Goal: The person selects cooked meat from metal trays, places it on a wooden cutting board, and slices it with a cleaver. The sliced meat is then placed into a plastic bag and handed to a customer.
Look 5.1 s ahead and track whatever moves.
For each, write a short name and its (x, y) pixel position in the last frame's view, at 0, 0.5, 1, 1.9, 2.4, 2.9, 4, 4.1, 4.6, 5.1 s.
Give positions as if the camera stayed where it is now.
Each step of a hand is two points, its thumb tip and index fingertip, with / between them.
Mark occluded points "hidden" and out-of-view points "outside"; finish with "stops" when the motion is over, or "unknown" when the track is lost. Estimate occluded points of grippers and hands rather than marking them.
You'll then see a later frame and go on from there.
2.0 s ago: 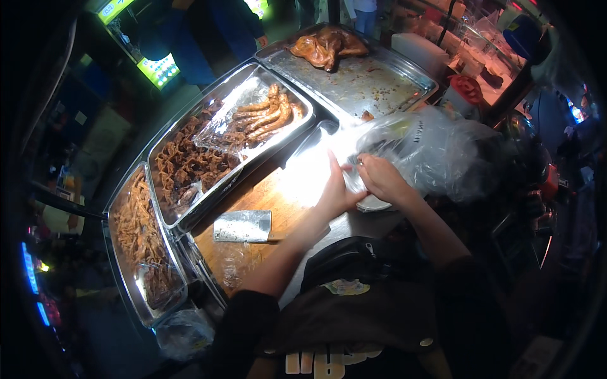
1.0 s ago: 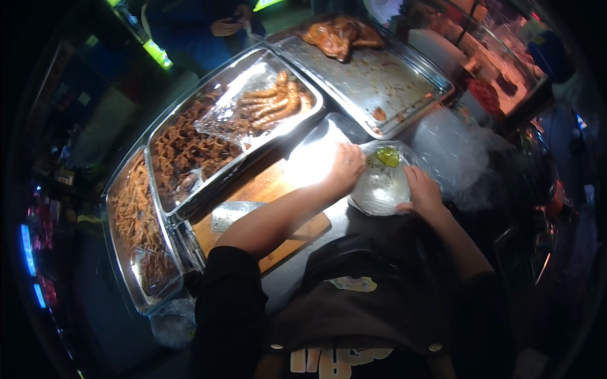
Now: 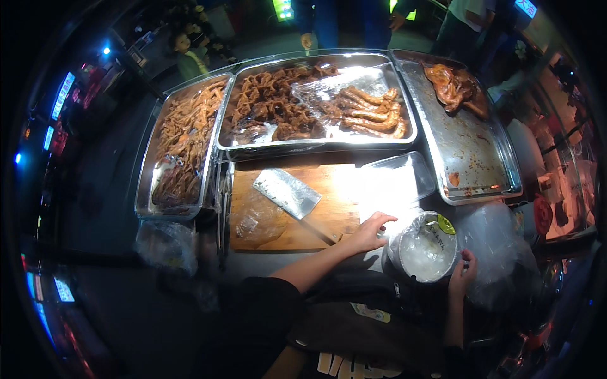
cleaver with wooden handle: (292, 197) (292, 197) (299, 197) (320, 199) stops
clear plastic wrap sheet: (321, 97) (321, 97) (321, 97) (335, 93) (314, 90) (270, 75) (296, 97) (295, 95) (295, 84) (291, 92)
left hand: (388, 242)/(398, 220) (249, 255)/(255, 254) (281, 232)/(278, 210) (202, 210)/(226, 192) (201, 222)/(222, 197) (178, 194)/(202, 159) (213, 117)/(227, 108) (207, 121)/(221, 112) (204, 122)/(218, 113) (176, 130)/(194, 111)
right hand: (457, 260)/(461, 251) (427, 237)/(430, 232) (333, 239)/(334, 226) (301, 91)/(307, 87) (282, 35)/(284, 35) (230, 150)/(236, 136) (308, 95)/(323, 100) (308, 88)/(312, 94) (243, 108)/(268, 102) (204, 149)/(216, 140)

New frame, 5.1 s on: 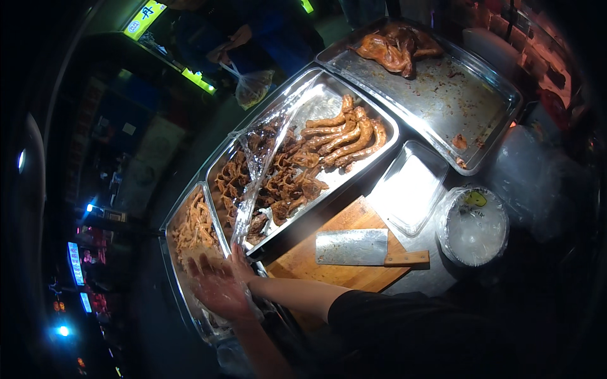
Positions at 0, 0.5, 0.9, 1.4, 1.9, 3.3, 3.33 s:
cleaver with wooden handle: (358, 248) (358, 248) (358, 248) (360, 249) (353, 246) (354, 235) (354, 235)
short curved braised duck neck: hidden hidden hidden hidden (226, 256) (305, 250) (305, 252)
long curved braised duck neck: hidden hidden (354, 135) (353, 135) (266, 276) (308, 262) (308, 263)
left hand: (188, 285)/(190, 257) (320, 148)/(323, 137) (352, 152)/(347, 143) (358, 143)/(350, 133) (248, 268)/(250, 269) (286, 266)/(277, 263) (282, 268)/(267, 264)
right hand: (226, 263)/(230, 249) (327, 301)/(336, 295) (384, 270)/(402, 271) (382, 278)/(388, 271) (380, 266)/(379, 253) (388, 241)/(387, 244) (387, 241)/(387, 244)

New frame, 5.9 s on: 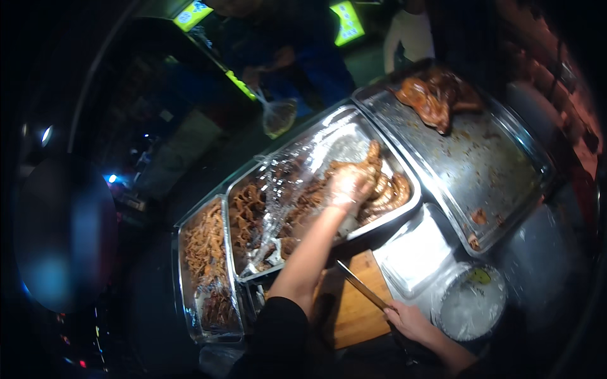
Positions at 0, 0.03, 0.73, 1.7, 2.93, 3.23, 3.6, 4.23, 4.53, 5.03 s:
cleaver with wooden handle: (360, 285) (360, 285) (367, 291) (365, 292) (353, 338) (333, 325) (323, 303) (319, 311) (285, 315) (302, 319)
long curved braised duck neck: hidden hidden hidden hidden (314, 323) (301, 320) (286, 308) stops
thick braised duck neck: hidden hidden (395, 190) (394, 190) (222, 300) (236, 356) (309, 327) (304, 336) (309, 329) (309, 329)
left hand: (371, 185)/(367, 179) (364, 181)/(361, 175) (404, 197)/(392, 190) (400, 190)/(392, 185) (200, 301)/(197, 282) (216, 358)/(226, 346) (302, 327)/(287, 323) (321, 341)/(283, 330) (277, 336)/(284, 323) (307, 324)/(288, 314)
right hand: (387, 311)/(388, 309) (386, 310)/(388, 309) (386, 311)/(388, 309) (385, 311)/(387, 309) (394, 335)/(390, 328) (364, 318)/(366, 315) (354, 305)/(356, 300) (357, 323)/(358, 317) (330, 357)/(317, 324) (346, 343)/(337, 328)

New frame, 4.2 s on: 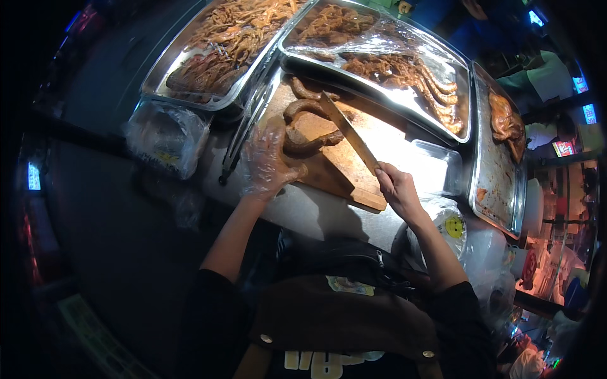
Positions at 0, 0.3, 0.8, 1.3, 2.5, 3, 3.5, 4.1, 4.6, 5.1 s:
cleaver with wooden handle: (349, 134) (333, 106) (340, 124) (392, 144) (321, 146) (338, 147) (349, 134) (346, 132) (336, 140) (331, 138)
thick braised duck neck: (308, 146) (322, 143) (322, 143) (356, 162) (313, 168) (326, 168) (335, 159) (329, 163) (326, 162) (327, 158)
left hand: (302, 168)/(282, 126) (279, 125)/(279, 124) (308, 140)/(298, 116) (344, 165)/(350, 151) (307, 184)/(305, 173) (323, 178)/(323, 166) (327, 172)/(316, 153) (316, 171)/(319, 154) (318, 169)/(321, 153) (321, 162)/(320, 149)
right hand: (378, 171)/(375, 169) (329, 185)/(352, 140) (355, 182)/(362, 160) (402, 183)/(398, 176) (358, 171)/(360, 179) (373, 167)/(378, 172) (386, 160)/(387, 164) (374, 153)/(381, 162) (366, 160)/(373, 168) (359, 160)/(364, 164)

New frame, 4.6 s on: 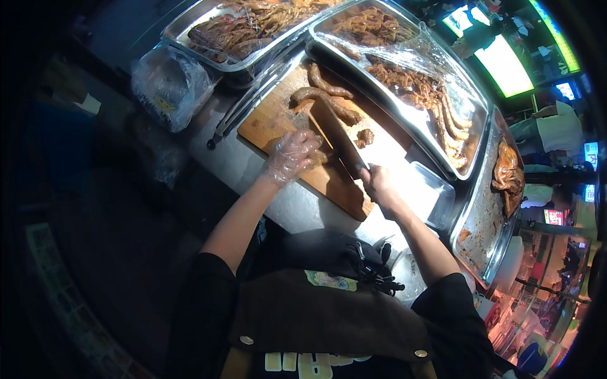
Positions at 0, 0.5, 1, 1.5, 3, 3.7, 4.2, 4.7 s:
cleaver with wooden handle: (337, 137) (331, 134) (329, 138) (329, 143) (367, 166) (429, 295) (407, 199) (367, 100)
long curved braised duck neck: (324, 98) (324, 98) (324, 98) (324, 98) (324, 98) (324, 98) (326, 102) (313, 133)
thick braised duck neck: (320, 156) (322, 152) (316, 159) (320, 156) (357, 156) (426, 290) (417, 257) hidden
left hand: (309, 161)/(318, 146) (315, 155)/(318, 141) (315, 164)/(319, 149) (325, 162)/(313, 148) (352, 177)/(380, 138) (418, 304)/(445, 280) (314, 111)/(313, 88) (297, 147)/(293, 128)
right hand: (361, 166)/(365, 177) (353, 165)/(357, 170) (354, 173)/(359, 175) (352, 176)/(358, 181) (348, 183)/(341, 194) (403, 311)/(392, 314) (390, 242)/(382, 247) (372, 162)/(371, 154)

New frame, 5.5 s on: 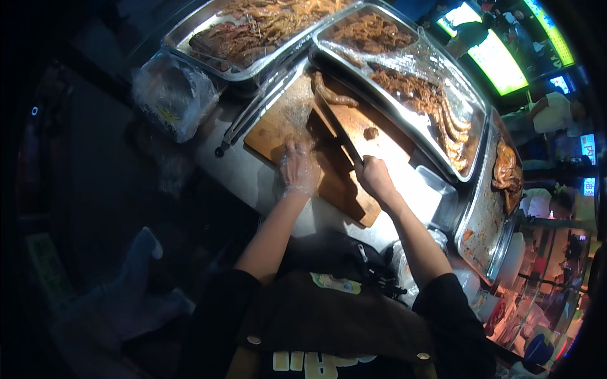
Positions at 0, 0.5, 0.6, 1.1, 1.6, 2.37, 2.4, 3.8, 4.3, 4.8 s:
cleaver with wooden handle: (338, 131) (341, 127) (337, 100) (340, 107) (328, 118) (323, 122) (322, 122) (335, 92) (340, 131) (384, 173)
long curved braised duck neck: (320, 145) (320, 142) (320, 141) (322, 142) (320, 143) (319, 149) (319, 150) (317, 147) (322, 143) (358, 139)
left hand: (313, 158)/(303, 139) (313, 156)/(303, 142) (314, 155)/(303, 141) (324, 156)/(309, 137) (330, 161)/(308, 141) (325, 158)/(310, 150) (325, 158)/(310, 151) (318, 155)/(307, 147) (318, 152)/(318, 127) (332, 159)/(373, 116)
right hand: (360, 162)/(362, 171) (361, 154)/(363, 160) (363, 149)/(365, 152) (362, 149)/(364, 155) (347, 154)/(351, 160) (345, 153)/(349, 161) (343, 156)/(348, 163) (353, 144)/(354, 149) (355, 177)/(354, 177) (375, 197)/(373, 207)

